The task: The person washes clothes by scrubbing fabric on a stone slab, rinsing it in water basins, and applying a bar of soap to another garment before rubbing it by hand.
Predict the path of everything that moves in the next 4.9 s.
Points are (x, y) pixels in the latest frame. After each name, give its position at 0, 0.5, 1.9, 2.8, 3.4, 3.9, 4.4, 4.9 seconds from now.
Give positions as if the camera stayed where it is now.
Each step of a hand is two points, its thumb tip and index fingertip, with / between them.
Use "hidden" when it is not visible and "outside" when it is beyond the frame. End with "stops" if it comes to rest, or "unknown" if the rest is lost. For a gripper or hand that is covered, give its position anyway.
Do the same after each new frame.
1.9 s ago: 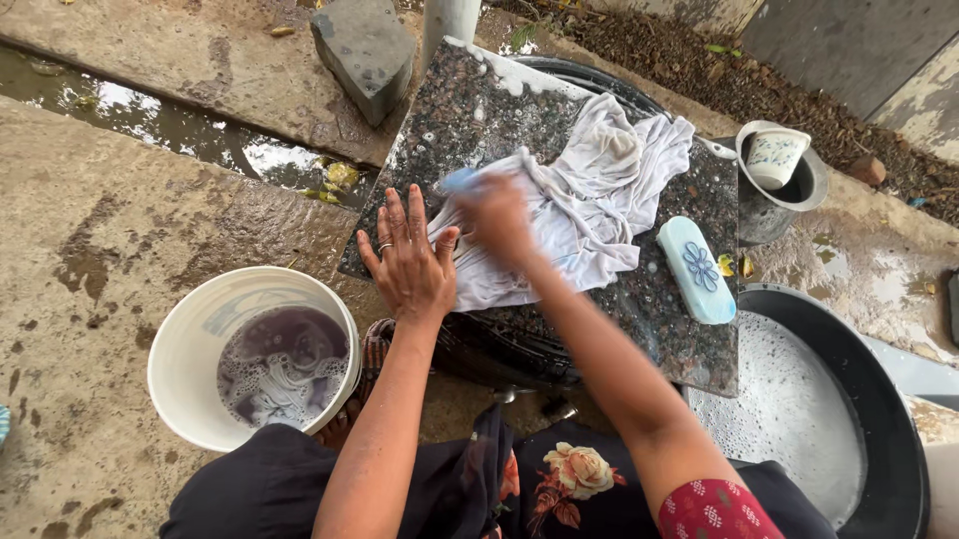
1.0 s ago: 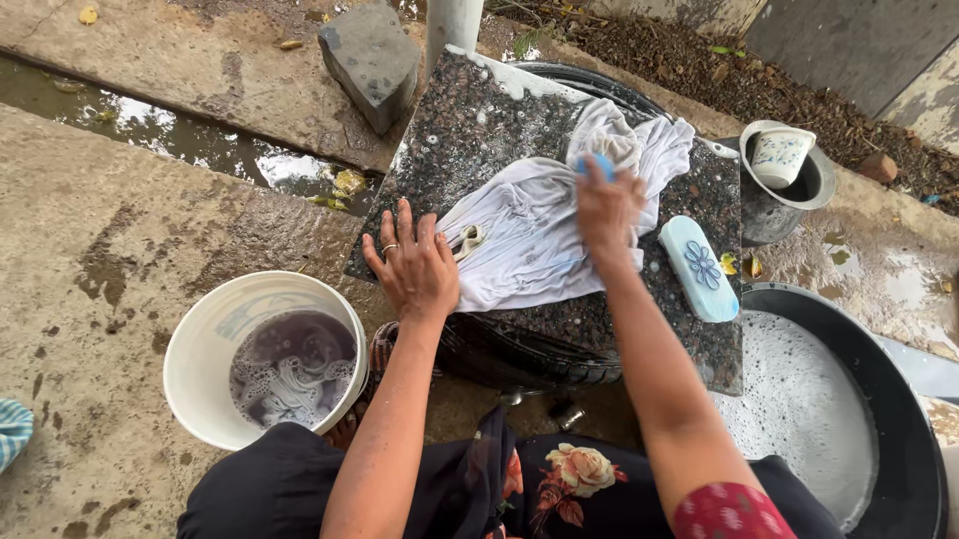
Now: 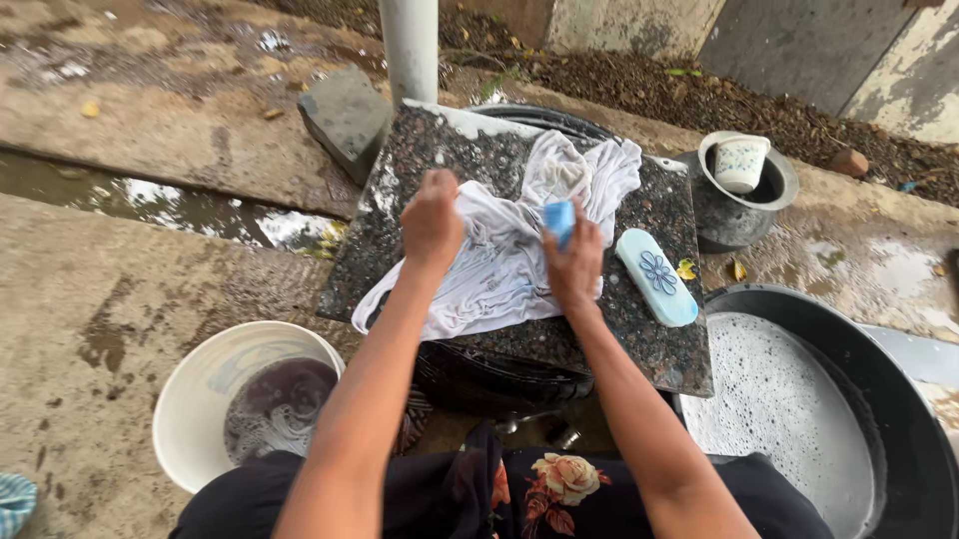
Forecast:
white garment: (506, 247) (526, 249) (499, 246) (513, 240) (526, 225) (522, 226) (502, 240) (508, 240)
blue soap bar: (559, 220) (441, 245) (527, 178) (485, 193) (461, 231) (469, 209) (520, 179) (552, 192)
left hand: (446, 201)/(447, 189) (384, 253)/(370, 240) (398, 273)/(405, 271) (406, 266)/(412, 270) (401, 266)/(408, 271) (400, 267)/(407, 271) stops
right hand: (545, 231)/(577, 196) (438, 265)/(440, 251) (519, 196)/(511, 179) (482, 211)/(475, 197) (479, 238)/(468, 228) (467, 222)/(452, 208) (498, 205)/(493, 190) (528, 210)/(532, 201)

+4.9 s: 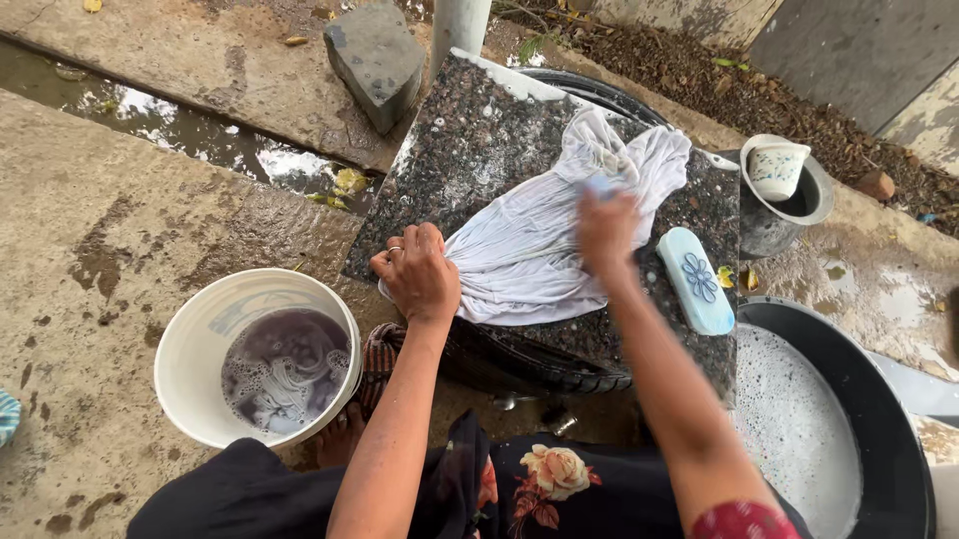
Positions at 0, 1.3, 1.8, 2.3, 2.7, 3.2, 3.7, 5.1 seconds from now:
white garment: (551, 232) (573, 214) (566, 217) (547, 233) (568, 219) (479, 273) (505, 269) (513, 265)
blue soap bar: (601, 187) (474, 200) (471, 252) (511, 296) (659, 275) (496, 246) (457, 246) (617, 231)
left hand: (429, 247)/(436, 243) (428, 241)/(433, 232) (423, 245)/(430, 227) (460, 231)/(443, 205) (551, 273)/(544, 259) (414, 267)/(412, 251) (417, 264)/(415, 248) (437, 238)/(421, 198)
right hand: (572, 202)/(576, 193) (492, 215)/(480, 198) (485, 270)/(472, 246) (513, 307)/(532, 264) (671, 247)/(659, 241) (494, 251)/(494, 232) (496, 249)/(494, 236) (605, 233)/(613, 207)

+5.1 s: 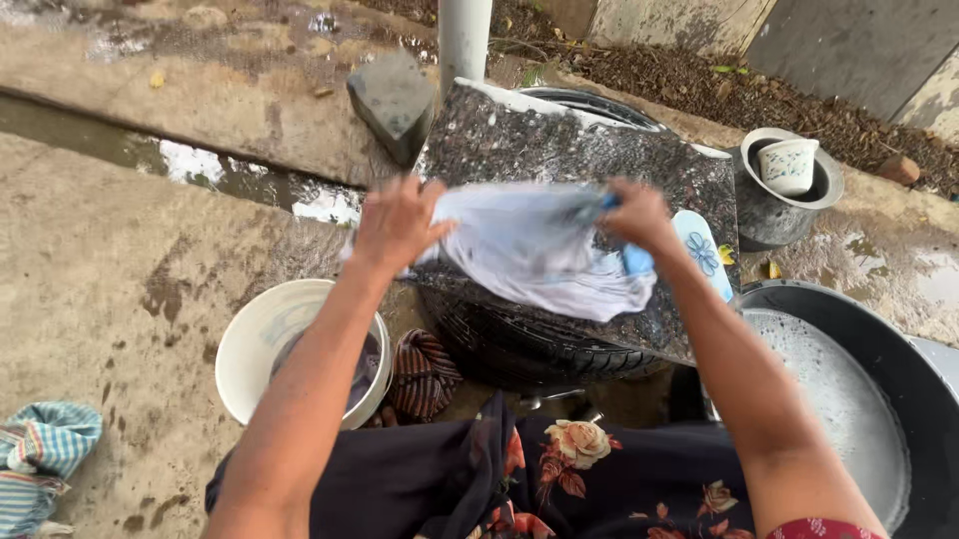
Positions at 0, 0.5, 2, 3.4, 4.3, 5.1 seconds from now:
white garment: (524, 247) (541, 222) (521, 208) (518, 215) (521, 236) (612, 113)
blue soap bar: (617, 210) (665, 216) (555, 159) (521, 174) (557, 220) (696, 241)
left hand: (455, 225)/(438, 192) (513, 285)/(505, 259) (497, 252)/(486, 257) (502, 238)/(480, 253) (508, 242)/(482, 245) (605, 15)/outside
right hand: (606, 212)/(611, 189) (652, 178)/(664, 170) (532, 172)/(538, 152) (512, 192)/(507, 174) (558, 243)/(562, 202) (716, 200)/(700, 201)

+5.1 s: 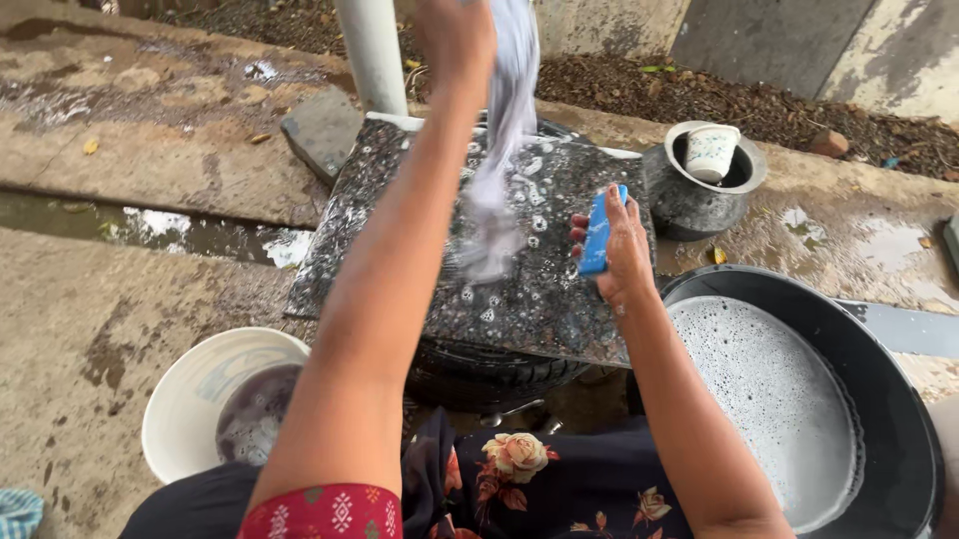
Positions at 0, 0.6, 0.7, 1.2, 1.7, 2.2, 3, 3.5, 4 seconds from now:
white garment: (506, 120) (404, 237) (406, 232) (452, 192) (535, 98) (477, 250) (445, 253) (439, 256) (458, 239)
blue soap bar: (601, 231) (557, 239) (546, 239) (547, 248) (575, 231) (413, 271) (484, 232) (469, 229) (427, 246)
light blue scrub brush with flower design: (615, 246) (615, 246) (615, 246) (615, 246) (615, 246) (615, 246) (601, 254) (623, 277) (623, 277)
left hand: (476, 30)/outside (358, 289)/(302, 252) (368, 296)/(314, 242) (468, 172)/(444, 161) (449, 73)/(427, 75) (385, 265)/(370, 255) (384, 259)/(382, 245) (422, 283)/(416, 270) (405, 266)/(396, 247)
right hand: (613, 189)/(605, 191) (562, 201)/(558, 195) (547, 206)/(543, 201) (552, 212)/(543, 210) (595, 197)/(576, 204) (421, 281)/(418, 259) (596, 279)/(616, 227) (475, 256)/(484, 221) (436, 257)/(429, 242)

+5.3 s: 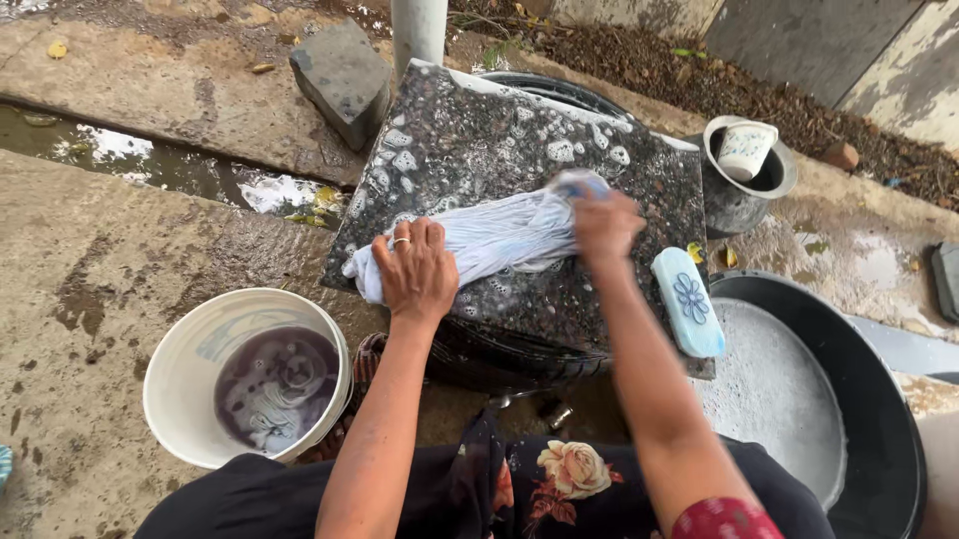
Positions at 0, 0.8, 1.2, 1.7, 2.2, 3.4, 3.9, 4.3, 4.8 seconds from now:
white garment: (487, 237) (498, 242) (517, 240) (491, 245) (481, 249) (500, 229) (509, 214) (488, 226) (490, 217)
blue soap bar: (589, 189) (588, 276) (488, 229) (480, 228) (500, 217) (465, 221) (451, 198) (570, 170) (552, 153)
right hand: (572, 197)/(581, 186) (579, 275)/(587, 248) (505, 233)/(498, 215) (496, 229)/(492, 218) (499, 227)/(502, 224) (472, 228)/(464, 207) (460, 207)/(458, 192) (565, 176)/(571, 163) (531, 162)/(537, 146)

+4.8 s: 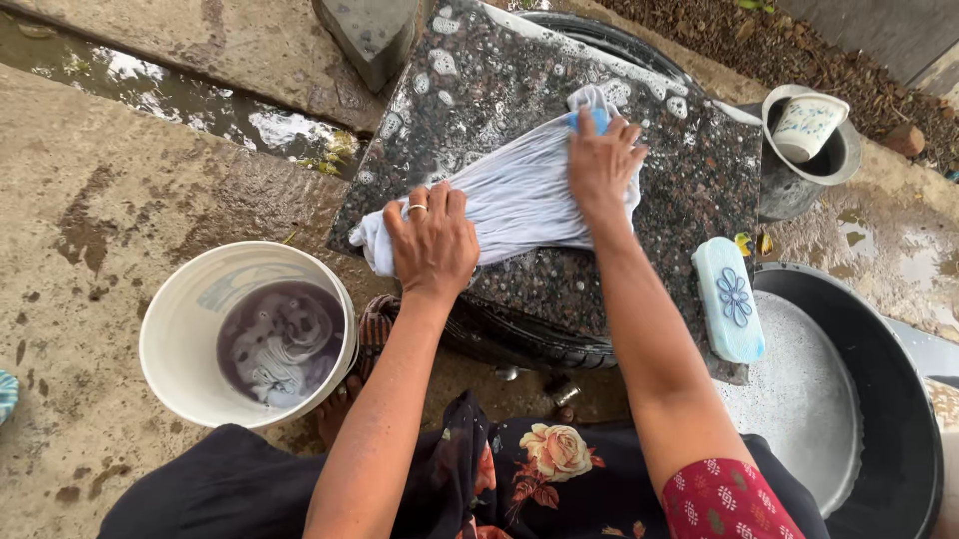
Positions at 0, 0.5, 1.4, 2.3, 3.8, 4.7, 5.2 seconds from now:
white garment: (512, 195) (523, 192) (520, 200) (510, 196) (523, 221) (494, 239) (491, 240)
blue soap bar: (590, 121) (634, 107) (502, 140) (578, 144) (728, 385) (820, 495) (820, 495)
light blue scrub brush with flower design: (728, 299) (728, 299) (728, 299) (728, 299) (728, 299) (692, 258) (601, 282)
left hand: (455, 214)/(454, 200) (453, 214)/(452, 200) (452, 211)/(448, 194) (450, 209)/(447, 197) (438, 199)/(442, 185) (518, 225)/(501, 215) (490, 163)/(482, 115)
right hand: (565, 130)/(575, 111) (621, 118)/(624, 105) (504, 151)/(486, 133) (557, 154)/(555, 146) (632, 294)/(647, 263) (677, 286)/(702, 232) (594, 314)/(574, 268)

